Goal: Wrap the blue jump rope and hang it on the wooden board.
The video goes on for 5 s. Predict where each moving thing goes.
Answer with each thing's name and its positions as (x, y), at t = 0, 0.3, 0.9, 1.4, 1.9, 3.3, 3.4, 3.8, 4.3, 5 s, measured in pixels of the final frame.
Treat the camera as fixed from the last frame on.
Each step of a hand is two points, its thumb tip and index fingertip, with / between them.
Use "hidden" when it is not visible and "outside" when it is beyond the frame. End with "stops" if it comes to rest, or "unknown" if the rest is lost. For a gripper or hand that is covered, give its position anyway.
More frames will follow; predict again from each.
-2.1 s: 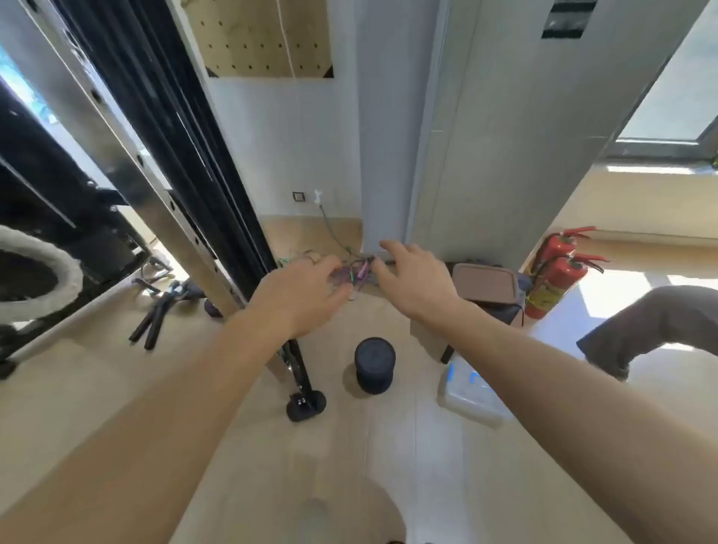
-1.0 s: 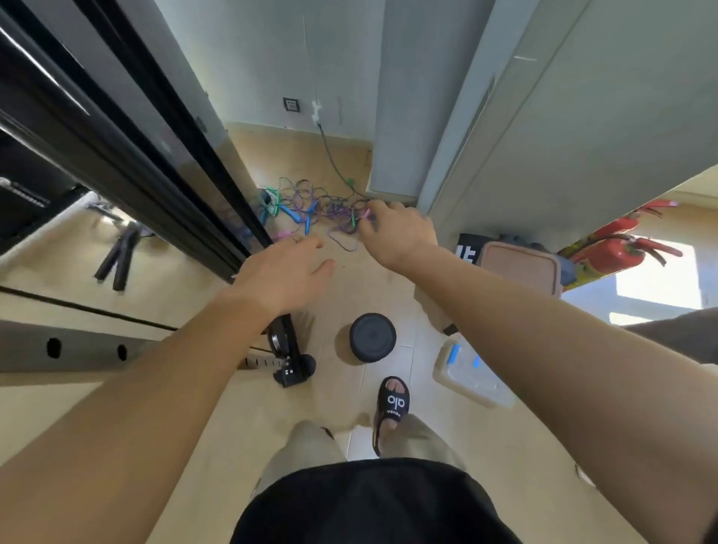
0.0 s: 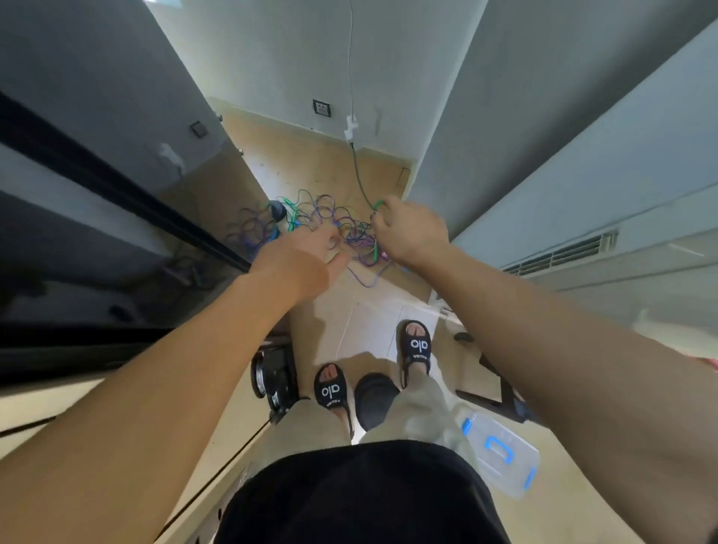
blue jump rope with green handles: (295, 212) (295, 212) (295, 212) (295, 212) (295, 212) (351, 211) (352, 208) (348, 213) (351, 219) (352, 200)
left hand: (346, 246)/(337, 236) (366, 194)/(347, 193) (328, 155)/(320, 153) (339, 194)/(333, 189) (337, 228)/(333, 223) (354, 221)/(353, 231) (354, 221)/(354, 230) (352, 217)/(348, 228) (351, 211)/(350, 224) (354, 204)/(353, 218)
right hand: (381, 212)/(387, 211) (381, 164)/(385, 166) (348, 136)/(354, 140) (354, 189)/(354, 187) (345, 229)/(342, 227) (362, 207)/(358, 194) (358, 205)/(352, 198) (344, 209)/(357, 217) (342, 200)/(347, 210) (352, 195)/(351, 208)

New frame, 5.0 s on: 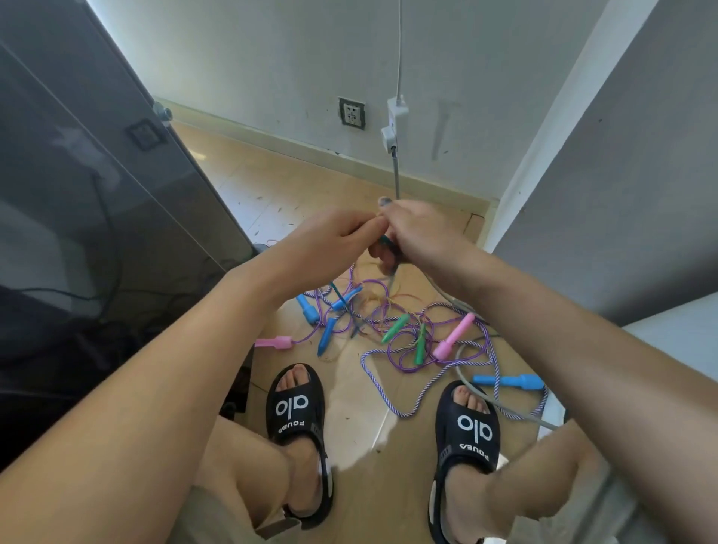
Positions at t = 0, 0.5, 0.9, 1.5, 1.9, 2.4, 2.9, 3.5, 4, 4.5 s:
blue jump rope with green handles: (385, 243) (384, 234) (378, 230) (373, 223) (376, 244) (359, 240) (352, 243) (335, 234) (344, 232) (335, 228)
left hand: (385, 218)/(376, 259) (370, 227)/(362, 260) (374, 240)/(363, 246) (356, 227)/(336, 249) (360, 231)/(362, 260) (359, 245)/(358, 258) (354, 247)/(345, 248) (347, 237)/(339, 223) (356, 233)/(346, 249) (340, 229)/(331, 251)
right hand: (382, 200)/(376, 233) (392, 199)/(385, 216) (401, 190)/(408, 200) (377, 192)/(393, 211) (342, 200)/(349, 235) (352, 205)/(357, 237) (366, 192)/(369, 225) (334, 206)/(330, 248) (359, 203)/(367, 228) (359, 238)/(368, 244)

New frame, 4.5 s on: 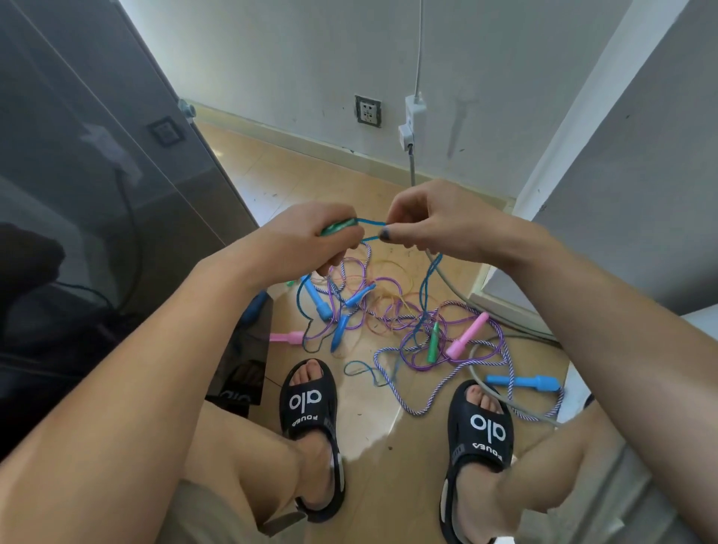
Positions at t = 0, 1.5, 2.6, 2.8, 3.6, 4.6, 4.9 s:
blue jump rope with green handles: (352, 224) (355, 228) (363, 227) (359, 226) (337, 222) (354, 231) (358, 235)
left hand: (362, 225)/(352, 246) (364, 228)/(352, 247) (378, 228)/(364, 247) (369, 225)/(358, 246) (349, 221)/(336, 242) (371, 227)/(358, 251) (391, 242)/(367, 256)
right hand: (380, 233)/(389, 240) (444, 263)/(451, 266) (390, 262)/(379, 253) (402, 253)/(415, 272) (455, 267)/(456, 270) (399, 239)/(401, 254) (409, 240)/(401, 237)

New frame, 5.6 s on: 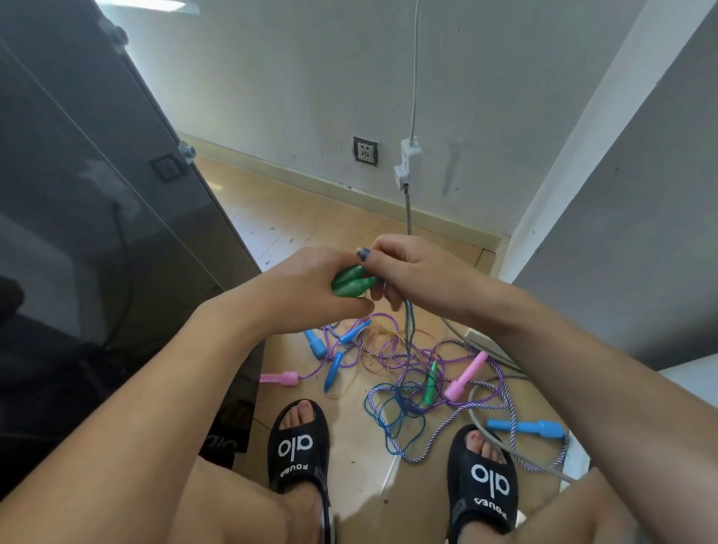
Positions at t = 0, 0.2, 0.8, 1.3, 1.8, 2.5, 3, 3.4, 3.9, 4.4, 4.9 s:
blue jump rope with green handles: (352, 282) (349, 281) (336, 225) (361, 270) (424, 333) (330, 245) (393, 292) (403, 298) (340, 242) (386, 308) (402, 314)
left hand: (373, 301)/(374, 296) (367, 299)/(357, 282) (352, 245)/(335, 262) (336, 293)/(332, 285) (433, 339)/(388, 337) (330, 233)/(317, 263) (386, 289)/(358, 301) (390, 319)/(380, 301) (338, 263)/(349, 247) (363, 304)/(361, 301) (377, 310)/(375, 299)
right hand: (359, 255)/(367, 281) (356, 257)/(364, 280) (399, 208)/(395, 243) (344, 300)/(364, 312) (379, 231)/(407, 262) (350, 262)/(377, 299) (353, 225)/(401, 259) (359, 240)/(392, 291) (370, 255)/(378, 304) (353, 240)/(402, 270) (355, 241)/(414, 275)

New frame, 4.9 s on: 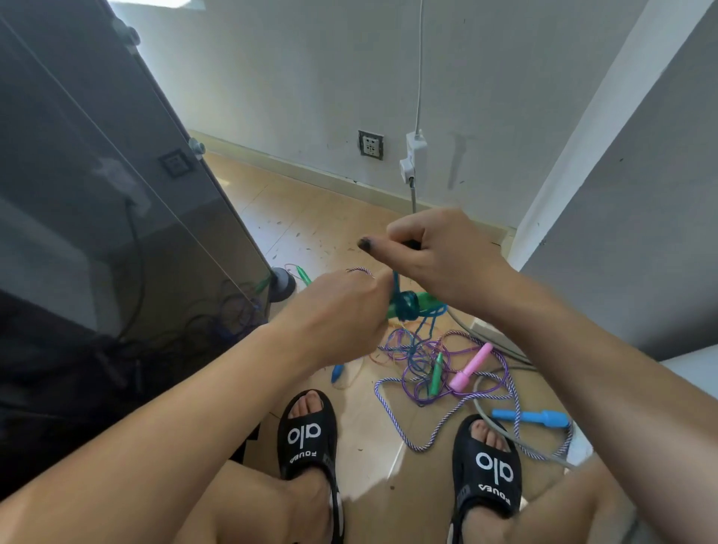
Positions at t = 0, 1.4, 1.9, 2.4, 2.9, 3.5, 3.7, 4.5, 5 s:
blue jump rope with green handles: (408, 305) (414, 319) (393, 260) (381, 264) (330, 273) (400, 300) (367, 251) (372, 316) (368, 283)
left hand: (384, 301)/(382, 290) (385, 321)/(379, 311) (392, 298)/(389, 250) (371, 291)/(373, 258) (311, 285)/(310, 271) (389, 330)/(383, 294) (371, 291)/(369, 241) (364, 338)/(377, 303) (375, 324)/(360, 313)
right hand: (363, 235)/(420, 267) (361, 245)/(420, 267) (387, 284)/(389, 284) (390, 273)/(394, 281) (341, 270)/(394, 308) (380, 229)/(431, 258) (379, 262)/(404, 292) (355, 232)/(414, 259) (369, 258)/(411, 286)

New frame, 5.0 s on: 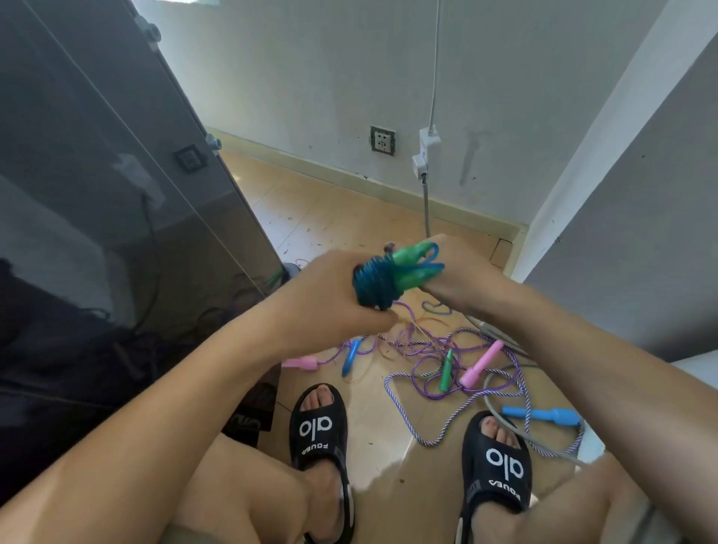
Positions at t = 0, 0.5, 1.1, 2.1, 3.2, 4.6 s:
blue jump rope with green handles: (385, 278) (285, 238) (423, 331) (392, 273) (401, 271) (382, 304)
left hand: (392, 318)/(378, 307) (295, 266)/(294, 261) (423, 354)/(422, 338) (403, 314)/(401, 298) (434, 284)/(406, 303) (382, 248)/(377, 316)
right hand: (385, 253)/(426, 281) (364, 254)/(418, 278) (417, 200)/(458, 236) (405, 208)/(446, 250) (383, 227)/(425, 266) (357, 240)/(406, 269)

